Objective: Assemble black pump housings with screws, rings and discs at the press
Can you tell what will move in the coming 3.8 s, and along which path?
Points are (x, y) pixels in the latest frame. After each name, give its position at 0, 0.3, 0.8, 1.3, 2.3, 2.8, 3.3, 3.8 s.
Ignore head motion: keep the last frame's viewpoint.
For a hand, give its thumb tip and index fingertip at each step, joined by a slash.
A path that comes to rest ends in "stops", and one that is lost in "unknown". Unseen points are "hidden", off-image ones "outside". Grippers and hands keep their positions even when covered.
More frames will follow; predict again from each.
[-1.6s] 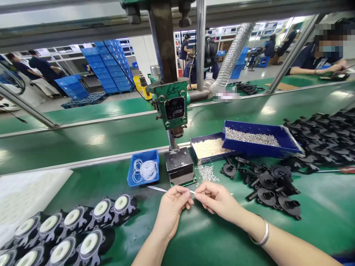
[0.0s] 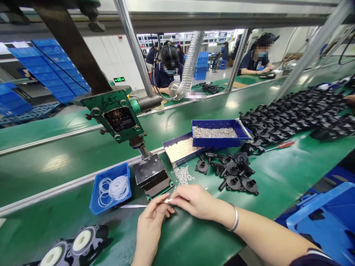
black pump cover with spout: (219, 168) (217, 169) (166, 202) (160, 203) (165, 201) (174, 215) (178, 194) (171, 206)
black pump housing with white rotor: (85, 242) (85, 242) (85, 242) (85, 242) (85, 242) (85, 242) (123, 249) (168, 232)
small white shaft: (169, 201) (206, 171) outside (163, 203) (165, 204) (171, 238) (167, 213) (162, 225)
left hand: (167, 203)/(168, 197) (166, 204)/(168, 196) (158, 203)/(172, 194) (146, 201)/(159, 193) (164, 209)/(161, 190) (165, 237)/(165, 210) (131, 253)/(127, 219) (179, 242)/(158, 202)
right hand: (173, 202)/(174, 204) (206, 172)/(208, 176) outside (168, 205)/(166, 209) (171, 210)/(167, 210) (168, 210)/(164, 218) (174, 194)/(168, 191) (160, 209)/(156, 206)

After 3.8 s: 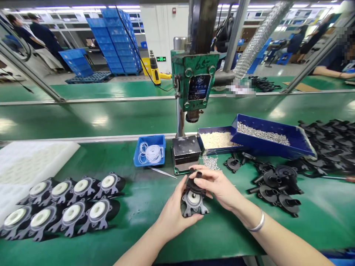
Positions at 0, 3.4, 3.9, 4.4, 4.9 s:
black pump cover with spout: (196, 184) (195, 206) (199, 208) stops
black pump housing with white rotor: (194, 202) (195, 217) (200, 219) stops
small silver screw: hidden hidden hidden (209, 187) (208, 207)
left hand: (199, 215)/(186, 176) (193, 219)/(190, 197) (196, 220)/(199, 201) (198, 223)/(200, 199) (199, 224)/(200, 201)
right hand: (195, 181)/(190, 177) (258, 94)/(259, 99) (246, 124)/(253, 129) (219, 188)/(217, 188) (216, 213)/(208, 212)

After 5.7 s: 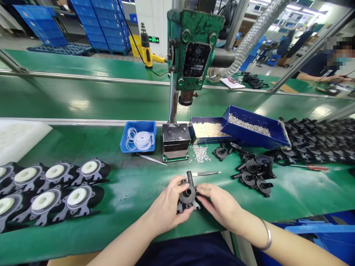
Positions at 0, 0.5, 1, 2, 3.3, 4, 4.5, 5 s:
black pump cover with spout: (187, 194) (187, 194) (187, 194) (186, 189) (196, 189) stops
small silver screw: hidden hidden hidden (235, 119) (202, 184) (178, 189) stops
left hand: (187, 206)/(188, 186) (189, 208)/(190, 187) (188, 207)/(190, 187) (186, 197)/(186, 181) (192, 189)/(204, 189) (174, 191)/(177, 192) (174, 197)/(179, 185) (178, 181)/(181, 171)
right hand: (203, 200)/(197, 191) (201, 195)/(198, 186) (204, 198)/(197, 195) (234, 123)/(238, 124) (208, 174)/(205, 176) (237, 121)/(240, 124) (244, 117)/(245, 120) (246, 112)/(245, 117)

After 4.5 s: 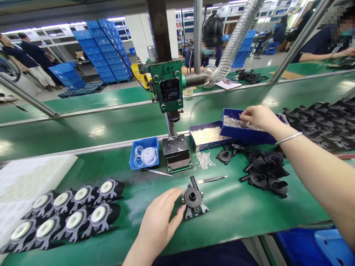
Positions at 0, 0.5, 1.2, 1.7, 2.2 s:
left hand: (180, 207)/(183, 195) (181, 191)/(182, 181) (187, 184)/(190, 185) (182, 188)/(192, 180) (180, 199)/(187, 184)
right hand: (241, 117)/(243, 120) (236, 115)/(237, 119) (204, 167)/(200, 167) (206, 183)/(202, 185) (205, 214)/(197, 219)

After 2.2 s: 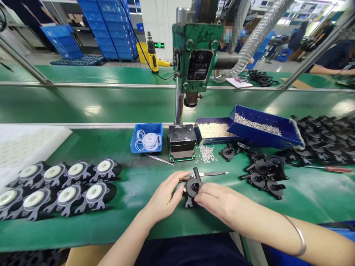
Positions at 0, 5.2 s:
red-handled screwdriver: (334, 169) (288, 185)
right hand: (206, 205)/(197, 208) (296, 157)/(288, 157)

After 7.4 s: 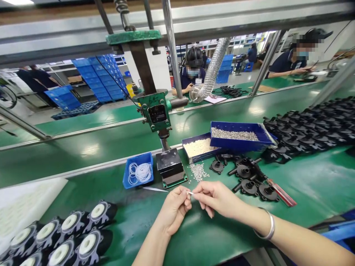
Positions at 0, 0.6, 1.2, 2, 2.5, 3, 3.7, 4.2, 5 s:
black pump housing with white rotor: (90, 245) (90, 245) (90, 245) (90, 245) (90, 245) (90, 245) (90, 245) (93, 251) (181, 211)
black pump cover with spout: (248, 188) (248, 188) (239, 190) (165, 192) (169, 192) (171, 193) (182, 203) (181, 200) (186, 192)
small white shaft: (191, 194) (192, 195) (238, 186) (172, 192) (170, 194) (173, 194) (179, 218) (176, 214) hidden
left hand: (188, 190)/(188, 195) (191, 193)/(190, 198) (213, 218)/(209, 195) (155, 187)/(168, 183) (160, 190)/(168, 182) (171, 199)/(169, 183) (179, 213)/(183, 200) outside/(104, 232) (192, 228)/(177, 191)
right hand: (193, 196)/(195, 200) (192, 197)/(196, 205) (239, 190)/(243, 196) (176, 194)/(174, 196) (176, 197)/(173, 201) (177, 196)/(180, 204) (183, 198)/(176, 196) (181, 196)/(175, 195) (181, 191)/(185, 189)

